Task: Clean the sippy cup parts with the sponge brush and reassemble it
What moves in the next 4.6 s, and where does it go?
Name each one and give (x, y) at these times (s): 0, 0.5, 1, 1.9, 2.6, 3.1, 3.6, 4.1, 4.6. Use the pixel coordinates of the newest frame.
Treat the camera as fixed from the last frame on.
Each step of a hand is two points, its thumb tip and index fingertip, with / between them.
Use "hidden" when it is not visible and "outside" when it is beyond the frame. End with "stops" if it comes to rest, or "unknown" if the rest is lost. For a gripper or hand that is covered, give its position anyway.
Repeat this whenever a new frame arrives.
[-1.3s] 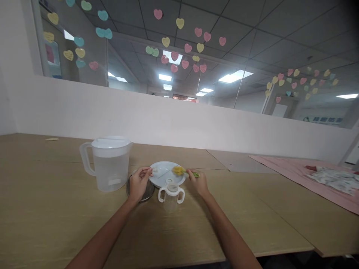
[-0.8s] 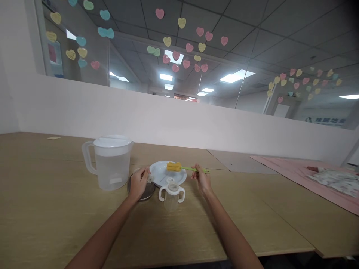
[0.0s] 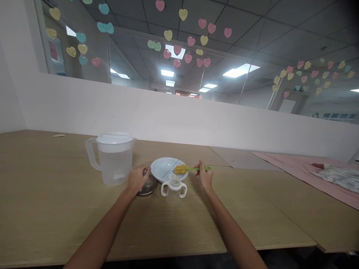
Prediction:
yellow sponge brush with green handle: (191, 169) (185, 172) (185, 169) (178, 171) (187, 158) (178, 164) (188, 161) (180, 163) (184, 163)
white screw collar ring: hidden hidden hidden (159, 175) (161, 167) (157, 165) (161, 165) stops
left hand: (149, 169)/(148, 174) (159, 173)/(163, 171) (163, 176)/(164, 172) (161, 175)/(161, 172) (161, 173)/(159, 172) (158, 170)/(157, 159) (163, 172)/(157, 165) stops
right hand: (201, 161)/(195, 168) (193, 163)/(188, 171) (197, 161)/(191, 167) (187, 165)/(183, 168) (197, 161)/(193, 161) (192, 163)/(188, 165) (198, 163)/(195, 165) (196, 162)/(192, 162) (196, 161)/(192, 162)

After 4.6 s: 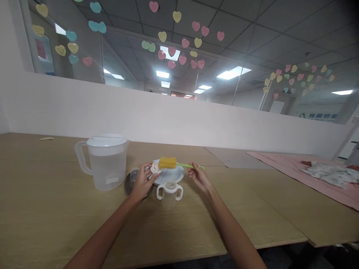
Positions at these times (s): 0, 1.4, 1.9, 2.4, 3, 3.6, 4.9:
yellow sponge brush with green handle: (180, 164) (183, 163) (183, 167) (183, 167) (184, 168) (187, 161) hidden
clear sippy cup with white handles: (169, 194) (169, 194) (169, 194) (169, 194) (171, 194) (157, 165) (160, 169)
white screw collar ring: (156, 167) (153, 172) (145, 179) (147, 184) (145, 187) stops
left hand: (158, 174)/(152, 168) (154, 175)/(152, 162) (147, 179)/(146, 175) (146, 182)/(146, 176) (176, 195)/(175, 182) (164, 169)/(159, 157) (162, 169)/(152, 155)
right hand: (192, 163)/(188, 164) (192, 163)/(189, 163) (192, 164)/(190, 165) (192, 164)/(189, 166) (198, 162)/(194, 167) (199, 160)/(197, 164) unknown

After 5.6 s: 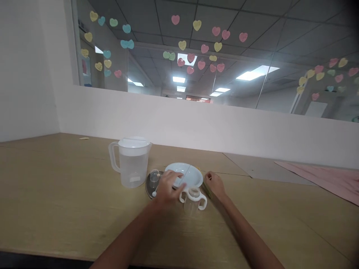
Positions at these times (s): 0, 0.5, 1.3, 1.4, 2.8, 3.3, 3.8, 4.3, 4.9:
silicone spout with weighted straw: hidden hidden (171, 167) (172, 171) stops
thin wire straw brush: (185, 173) (186, 177) (201, 144) (196, 148) (177, 156) (176, 160) (179, 165) hidden hidden
left hand: (184, 185)/(183, 177) (161, 180)/(161, 185) (173, 168)/(175, 167) (175, 172)/(177, 171) (175, 174)/(179, 172) (177, 175)/(179, 174) (178, 176)/(180, 175) (177, 172)/(179, 170) (177, 174)/(179, 177)
right hand: (206, 176)/(204, 178) (185, 174)/(182, 174) (195, 150)/(191, 144) (191, 151)/(191, 135) (176, 162)/(176, 160) (176, 167)/(177, 167) (175, 158)/(178, 164) (171, 162)/(172, 169) (172, 160)/(175, 168)

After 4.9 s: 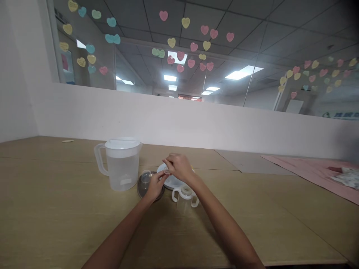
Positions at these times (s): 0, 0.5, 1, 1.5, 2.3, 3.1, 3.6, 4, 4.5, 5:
white screw collar ring: (159, 189) (159, 189) (159, 189) (159, 189) (159, 189) (158, 189) (155, 180) (152, 173) (156, 165) (165, 168)
silicone spout with weighted straw: (167, 172) (168, 173) (166, 172) (166, 174) hidden (182, 154) (181, 161) (180, 164) (183, 173) (172, 169)
thin wire straw brush: hidden (182, 144) (177, 169) (177, 174) stops
left hand: (170, 174)/(172, 176) (169, 173)/(172, 174) (168, 174)/(170, 173) (168, 174)/(168, 174) (162, 174)/(161, 179) (155, 181)/(156, 178) (157, 183)/(157, 177) (148, 171)/(147, 167) (153, 169)/(155, 166) (162, 175)/(163, 171)
right hand: (164, 160)/(167, 168) (202, 137)/(193, 141) (185, 160)/(186, 157) (183, 165)/(183, 162) (184, 177)/(183, 177) (181, 157)/(181, 161) (183, 167)/(181, 170) (182, 170)/(180, 172) (188, 180)/(183, 179) (166, 176)/(161, 164)

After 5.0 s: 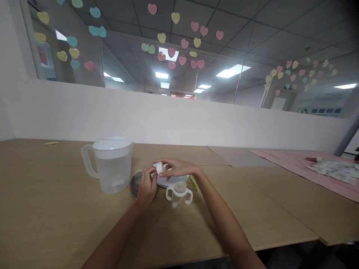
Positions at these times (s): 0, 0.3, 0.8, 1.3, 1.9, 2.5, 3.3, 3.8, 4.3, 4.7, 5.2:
white screw collar ring: (158, 167) (157, 168) (158, 174) (160, 171) (183, 176) (182, 182) (177, 183) stops
silicone spout with weighted straw: (165, 168) (163, 170) (159, 174) (162, 169) (185, 171) (184, 178) (178, 177) stops
left hand: (155, 174)/(156, 170) (153, 173)/(157, 170) (155, 175)/(158, 177) (156, 173)/(159, 170) (180, 190)/(183, 183) (177, 185)/(178, 180) (181, 193)/(175, 172) (182, 194)/(175, 169) (182, 197)/(174, 169) stops
right hand: (159, 176)/(154, 164) (156, 174)/(156, 167) (159, 178)/(155, 174) (161, 174)/(157, 168) (183, 179)/(186, 171) (184, 187)/(187, 177) (182, 184)/(180, 176) (176, 183)/(180, 176) (183, 182)/(178, 177) (183, 179)/(177, 176) (187, 183)/(185, 184)

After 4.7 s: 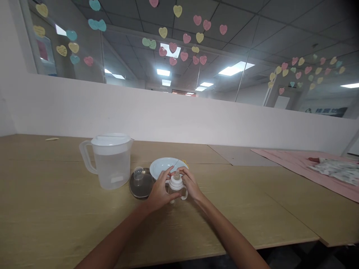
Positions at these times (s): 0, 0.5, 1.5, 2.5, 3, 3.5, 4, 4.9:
clear sippy cup with white handles: (176, 193) (176, 192) (173, 190) (172, 190) (171, 189) (173, 186) stops
clear plastic dome cap: (139, 175) (139, 175) (139, 175) (137, 170) (150, 162) (173, 176) stops
left hand: (181, 194)/(174, 167) (182, 194)/(175, 168) (180, 195)/(171, 167) (143, 175)/(145, 167) (152, 167)/(149, 158) (173, 182)/(177, 172) (174, 183)/(177, 171) (169, 184)/(167, 167)
right hand: (182, 177)/(177, 174) (186, 181)/(184, 182) (172, 183)/(177, 179) (171, 184)/(174, 179) (171, 184)/(175, 170) (172, 184)/(177, 167) (173, 184)/(176, 169) (173, 185)/(180, 166)

